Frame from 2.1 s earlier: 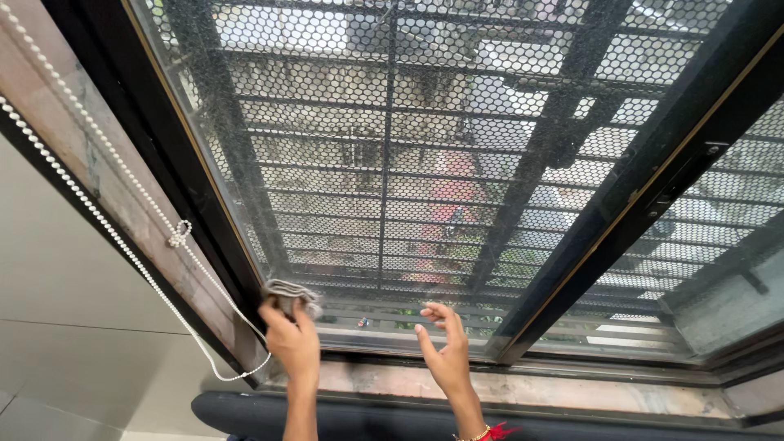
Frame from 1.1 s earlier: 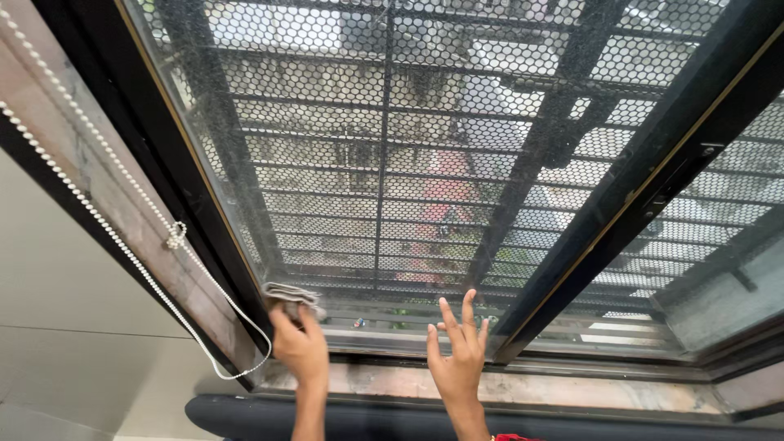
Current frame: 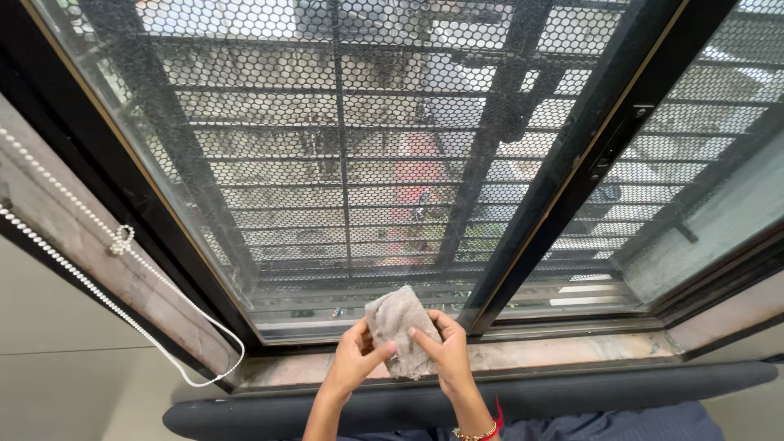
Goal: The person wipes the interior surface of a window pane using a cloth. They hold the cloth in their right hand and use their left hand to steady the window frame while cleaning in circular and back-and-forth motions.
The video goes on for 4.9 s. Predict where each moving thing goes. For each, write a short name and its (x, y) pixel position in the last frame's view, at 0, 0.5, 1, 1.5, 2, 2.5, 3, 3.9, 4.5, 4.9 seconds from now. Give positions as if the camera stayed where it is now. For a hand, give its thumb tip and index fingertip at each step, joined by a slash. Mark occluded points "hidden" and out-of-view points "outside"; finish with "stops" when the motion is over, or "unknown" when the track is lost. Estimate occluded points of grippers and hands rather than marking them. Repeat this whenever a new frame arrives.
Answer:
grey cleaning cloth: (401, 331) (476, 279) (470, 287) (456, 292) (481, 279) (489, 272) (477, 273) (466, 282) (481, 280) (477, 275)
left hand: (387, 338)/(392, 320) (373, 325)/(375, 290) (355, 310)/(374, 289) (354, 310)/(374, 289) (351, 310)/(373, 288) (351, 311)/(374, 287) (339, 311)/(375, 286) (332, 314)/(350, 283) (328, 310)/(346, 287) (349, 311)/(350, 284)
right hand: (409, 330)/(411, 315) (461, 296)/(476, 281) (445, 298)/(469, 280) (457, 304)/(453, 286) (469, 285)/(480, 274) (482, 280)/(492, 265) (464, 282)/(477, 264) (461, 290)/(467, 272) (479, 286)/(488, 269) (478, 279)/(479, 264)

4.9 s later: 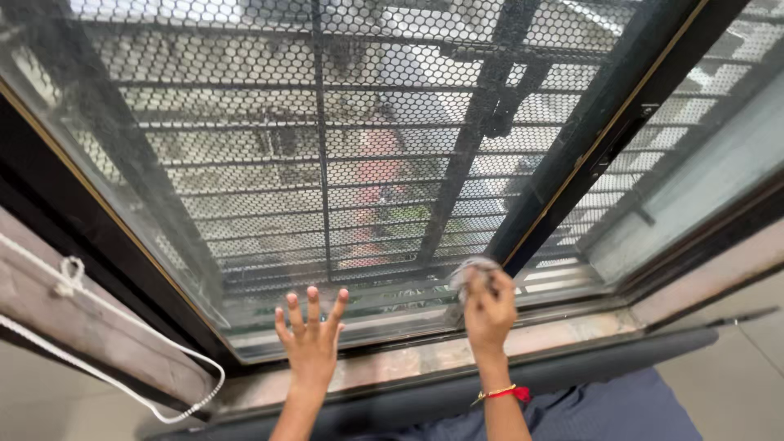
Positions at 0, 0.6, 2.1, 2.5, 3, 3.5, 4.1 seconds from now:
grey cleaning cloth: (475, 277) (454, 303) (450, 285) (453, 290) (420, 305) (439, 298) (496, 268)
right hand: (475, 281)/(477, 266) (446, 311)/(443, 303) (451, 297)/(450, 278) (451, 301)/(452, 282) (422, 318)/(414, 300) (443, 308)/(435, 293) (493, 270)/(506, 255)

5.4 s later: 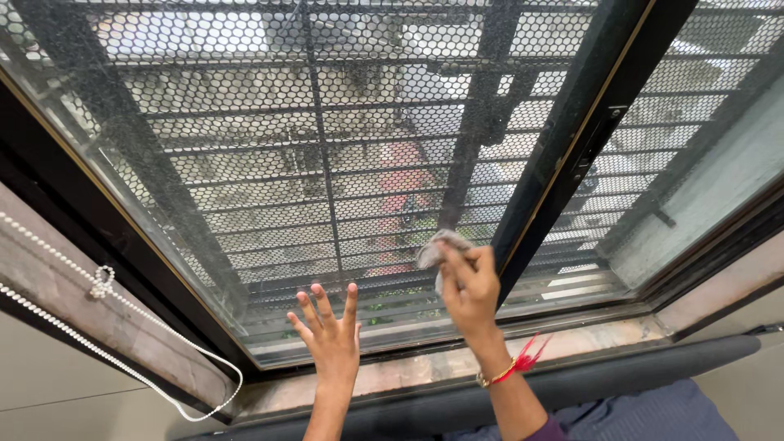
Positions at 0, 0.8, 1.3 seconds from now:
grey cleaning cloth: (442, 254) (418, 276) (486, 275)
right hand: (443, 265)/(437, 245) (432, 285)/(420, 269) (487, 281)/(489, 261)

